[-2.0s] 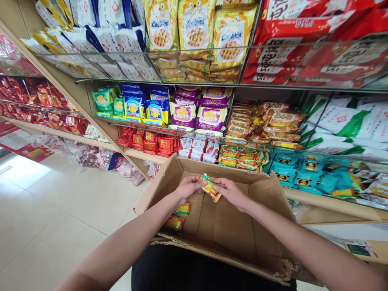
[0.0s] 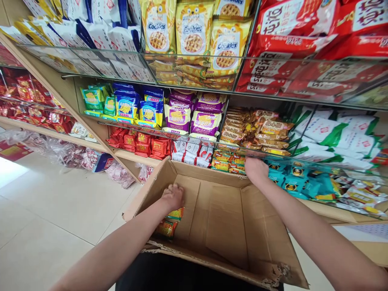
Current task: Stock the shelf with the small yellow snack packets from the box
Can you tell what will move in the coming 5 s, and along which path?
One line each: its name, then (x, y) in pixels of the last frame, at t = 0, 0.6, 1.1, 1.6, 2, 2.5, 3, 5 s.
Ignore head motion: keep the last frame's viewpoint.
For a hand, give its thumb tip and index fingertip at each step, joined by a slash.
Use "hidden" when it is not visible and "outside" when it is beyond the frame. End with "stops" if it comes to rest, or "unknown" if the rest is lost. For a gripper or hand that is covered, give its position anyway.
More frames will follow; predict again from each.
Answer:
small yellow snack packet: (177, 196) (185, 195) (201, 189) (203, 188) (197, 194) (204, 206) (211, 195) hidden
left hand: (183, 203)/(183, 193) (187, 202)/(188, 187) (203, 194)/(195, 171) (199, 185)/(198, 185) (199, 193)/(195, 173) (207, 209)/(205, 191) (204, 194)/(205, 188) unknown
right hand: (248, 162)/(246, 163) (234, 172)/(233, 169) (207, 193)/(207, 189) (213, 187)/(208, 187) (208, 193)/(207, 185) (205, 203)/(206, 201) (215, 189)/(216, 189) (245, 158)/(247, 158)

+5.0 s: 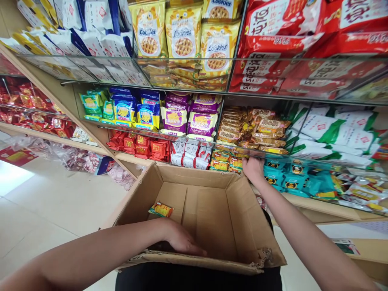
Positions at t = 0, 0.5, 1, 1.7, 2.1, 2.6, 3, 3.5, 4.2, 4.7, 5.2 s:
open cardboard box: hidden hidden (198, 223) (195, 223) (194, 215) stops
small yellow snack packet: (161, 209) (161, 209) (161, 209) (161, 209) (175, 199) (202, 218) (202, 215) (223, 178) (260, 167) (230, 157) (222, 155)
small yellow snack packet: (166, 232) (166, 232) (166, 232) (166, 232) (169, 212) (199, 241) (201, 235) (210, 201) (216, 222) (216, 229) (214, 230)
right hand: (244, 157)/(246, 157) (248, 158)/(252, 155) (251, 161)/(254, 165) (165, 238)/(165, 215) (172, 226)/(174, 210) (205, 265)/(196, 231) (206, 220)/(204, 211) (226, 181)/(229, 176) (263, 172)/(271, 173) (233, 159)/(235, 156) (227, 160)/(225, 157)

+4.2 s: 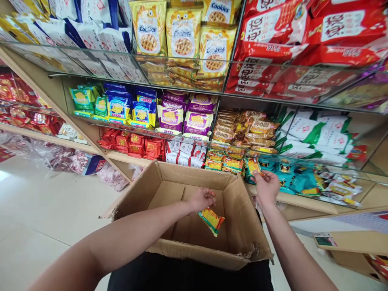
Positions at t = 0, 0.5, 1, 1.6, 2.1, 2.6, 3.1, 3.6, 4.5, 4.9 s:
small yellow snack packet: (253, 167) (225, 156) (216, 154) (217, 154) (218, 154) (219, 154) (217, 156) (216, 153) hidden hidden
small yellow snack packet: (211, 220) (210, 227) (208, 227) (208, 205) (208, 199) (209, 194) (210, 194) (213, 189) (216, 177) (218, 179)
left hand: (216, 201)/(216, 197) (218, 208)/(218, 204) (216, 210)/(216, 207) (212, 189)/(212, 175) (211, 185)/(207, 164) (210, 181)/(209, 162) (212, 181)/(209, 161) (214, 177)/(210, 158) (218, 171)/(213, 150) (218, 169)/(214, 150)
right hand: (255, 171)/(262, 172) (228, 159)/(229, 156) (222, 160)/(220, 157) (226, 160)/(222, 153) (225, 157)/(221, 157) (227, 159)/(224, 159) (223, 158)/(220, 156) (222, 158)/(220, 155) (226, 159)/(221, 152) (226, 161)/(220, 155)

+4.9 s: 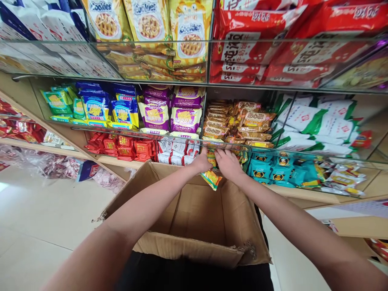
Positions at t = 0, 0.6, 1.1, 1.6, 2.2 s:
small yellow snack packet: (212, 179) (208, 177) (205, 176) (210, 174) (211, 155)
left hand: (212, 168)/(207, 148) (209, 165)/(207, 148) (207, 164)/(207, 151) (207, 156)/(204, 152) (201, 165)/(211, 149)
right hand: (220, 158)/(214, 152) (228, 160)/(221, 153) (233, 162)/(226, 156) (212, 174)/(211, 167) (216, 156)/(215, 154)

